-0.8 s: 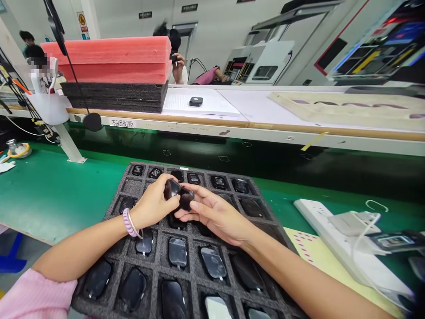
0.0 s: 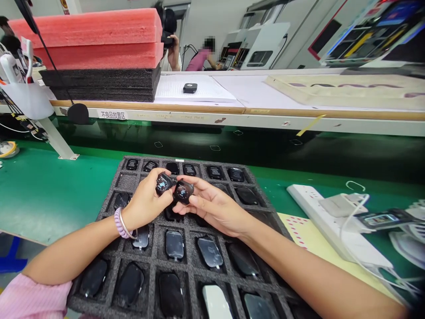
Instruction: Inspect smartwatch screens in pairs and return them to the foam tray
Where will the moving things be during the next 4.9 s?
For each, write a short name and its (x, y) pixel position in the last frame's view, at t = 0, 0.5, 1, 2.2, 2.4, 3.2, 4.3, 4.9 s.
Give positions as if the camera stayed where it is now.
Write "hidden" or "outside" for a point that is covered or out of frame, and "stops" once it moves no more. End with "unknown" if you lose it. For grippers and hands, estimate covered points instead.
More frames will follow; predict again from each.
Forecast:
black smartwatch body: (164, 184) (163, 184) (162, 184) (162, 184) (161, 185) (170, 183) (172, 188) (171, 184)
black smartwatch body: (183, 192) (183, 193) (183, 194) (184, 193) (183, 193) (189, 187) (191, 190) (193, 188)

